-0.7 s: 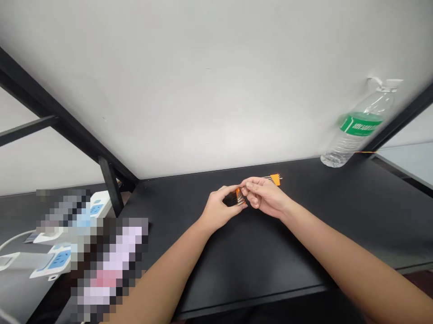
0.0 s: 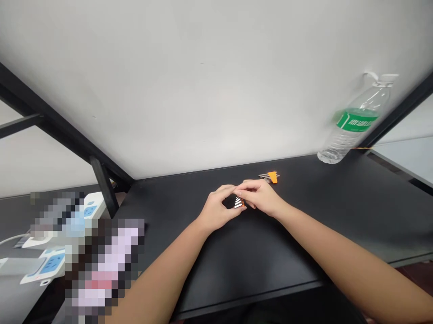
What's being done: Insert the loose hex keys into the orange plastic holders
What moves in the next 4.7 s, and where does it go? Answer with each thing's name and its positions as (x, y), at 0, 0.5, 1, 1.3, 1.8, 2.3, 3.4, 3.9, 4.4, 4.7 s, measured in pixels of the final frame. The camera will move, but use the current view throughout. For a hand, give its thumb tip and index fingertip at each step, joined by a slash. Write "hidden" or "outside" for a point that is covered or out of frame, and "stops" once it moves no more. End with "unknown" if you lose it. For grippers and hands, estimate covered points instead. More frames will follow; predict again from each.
orange hex key holder: (237, 201) (232, 193) (222, 185) stops
orange hex key holder: (273, 176) (273, 176) (262, 183) (244, 195) (238, 201) (236, 198) stops
left hand: (244, 206)/(245, 192) (235, 200)/(237, 184) (222, 191)/(225, 180) (233, 202)/(239, 191) (238, 209)/(240, 204) (235, 208)/(240, 203) (240, 205)/(244, 195) (238, 207)/(239, 195) (240, 206)/(239, 196) (241, 206)/(240, 201)
right hand: (236, 192)/(235, 195) (248, 181)/(251, 186) (264, 189)/(259, 182) (245, 204)/(238, 195) (239, 202)/(236, 193) (238, 203)/(235, 194) (240, 194)/(242, 200) (242, 190)/(244, 194) (251, 184)/(248, 181) (243, 194)/(239, 195)

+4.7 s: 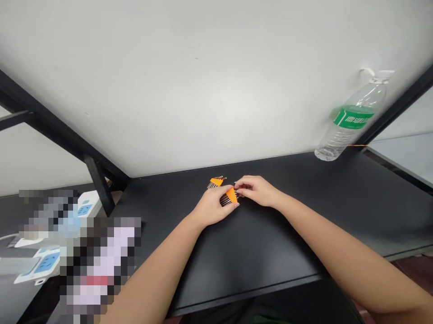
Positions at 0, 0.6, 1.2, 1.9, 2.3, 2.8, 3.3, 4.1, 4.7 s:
medium metal hex key: hidden hidden hidden hidden hidden (236, 196) (237, 194) (243, 189) hidden
right hand: (239, 192)/(235, 193) (253, 189)/(249, 188) (250, 185)/(245, 185) (246, 191)/(240, 189) (248, 190)/(246, 182) (242, 196)/(237, 195) (243, 193)/(241, 192) (253, 187)/(245, 184) (237, 200)/(238, 204)

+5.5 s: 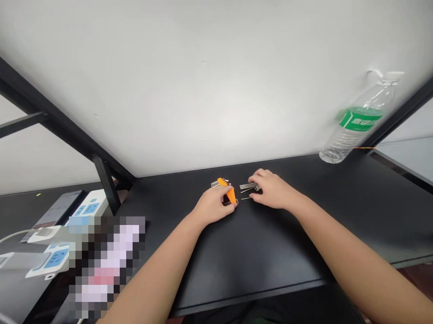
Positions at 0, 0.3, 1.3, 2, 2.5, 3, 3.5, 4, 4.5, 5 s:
thin metal hex key: hidden hidden (243, 198) (247, 200) (246, 187) hidden hidden hidden hidden hidden
smallest metal hex key: hidden hidden hidden hidden hidden (238, 202) (245, 196) (247, 188) hidden hidden
left hand: (234, 204)/(235, 197) (235, 204)/(235, 197) (232, 203)/(232, 194) (234, 202)/(234, 191) (235, 202)/(233, 195) (236, 203)/(236, 199) (231, 201)/(232, 189) (232, 201)/(232, 191) (233, 201)/(233, 189) (231, 200)/(229, 185)
right hand: (252, 194)/(251, 187) (255, 191)/(246, 188) (254, 196)/(252, 197) (255, 199)/(257, 204) (249, 188)/(247, 189) (241, 201)/(239, 200) (255, 195)/(255, 198) (252, 189)/(246, 184) (254, 189)/(244, 185) (265, 187)/(264, 187)

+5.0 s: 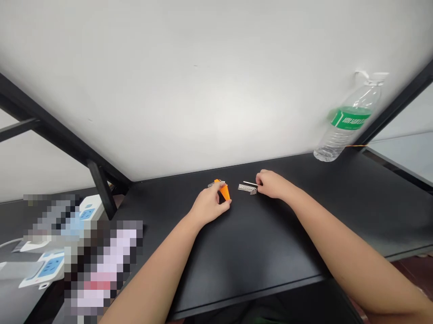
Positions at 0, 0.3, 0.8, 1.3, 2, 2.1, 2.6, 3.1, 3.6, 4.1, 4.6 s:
largest metal hex key: (251, 184) (245, 178) (236, 190) (231, 186) hidden hidden hidden hidden hidden hidden hidden
large metal hex key: hidden hidden hidden (246, 186) (236, 187) (235, 187) (236, 191) hidden hidden hidden hidden
medium metal hex key: hidden hidden hidden hidden hidden hidden (246, 187) (248, 181) (238, 191) (237, 191) hidden
left hand: (228, 201)/(226, 186) (230, 200)/(227, 185) (236, 207)/(237, 192) (233, 202)/(232, 188) (233, 201)/(231, 188) (233, 202)/(232, 189) (235, 204)/(235, 191) (234, 198)/(231, 186) (235, 202)/(234, 188) (234, 203)/(233, 189) (237, 205)/(237, 189)
right hand: (262, 187)/(261, 187) (255, 179)/(250, 180) (245, 188)/(236, 191) (253, 184)/(252, 186) (246, 185)/(244, 190) (246, 186)/(243, 191) (251, 185)/(249, 186) (258, 185)/(253, 186) (245, 190)/(240, 194) (247, 188)/(242, 193) (247, 190)/(243, 191)

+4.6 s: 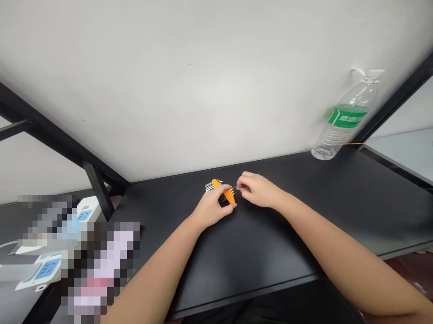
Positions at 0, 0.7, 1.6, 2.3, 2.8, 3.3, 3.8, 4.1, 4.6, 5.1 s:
medium metal hex key: (240, 189) (250, 183) (233, 199) hidden hidden hidden hidden hidden hidden hidden
thin metal hex key: hidden hidden hidden (242, 189) (248, 189) (236, 194) (235, 193) (236, 197) hidden hidden
left hand: (233, 205)/(234, 190) (232, 204)/(231, 186) (233, 206)/(236, 197) (234, 206)/(233, 187) (232, 203)/(231, 185) (232, 202)/(230, 185) (232, 202)/(230, 184) (232, 204)/(231, 185) (232, 201)/(231, 184) (230, 200)/(229, 182)
right hand: (243, 190)/(239, 191) (259, 190)/(255, 190) (237, 202)/(232, 205) (250, 186)/(249, 190) (258, 191)/(255, 192) (244, 191)/(244, 196) (244, 190)/(244, 196) (241, 193)/(241, 200) (242, 195)/(243, 193) (254, 194)/(252, 195)

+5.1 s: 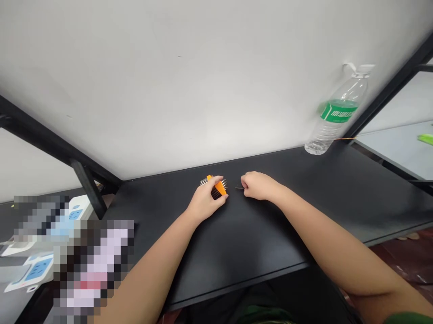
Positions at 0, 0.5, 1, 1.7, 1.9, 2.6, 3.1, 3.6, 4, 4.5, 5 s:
thin metal hex key: (239, 188) (237, 185) (231, 190) (231, 189) (231, 189) (232, 190) (228, 191) hidden hidden hidden hidden
smallest metal hex key: hidden (242, 194) (242, 194) (242, 194) (242, 194) (242, 194) (241, 192) (241, 191) (241, 199) (229, 196) (229, 195)
right hand: (249, 189)/(247, 190) (245, 182)/(241, 186) (237, 185)/(237, 192) (237, 185)/(238, 191) (237, 186)/(236, 193) (238, 186)/(237, 192) (234, 192)/(231, 198) (241, 186)/(243, 186) (247, 191)/(244, 192) (240, 200)/(240, 201) (238, 196)/(238, 199)

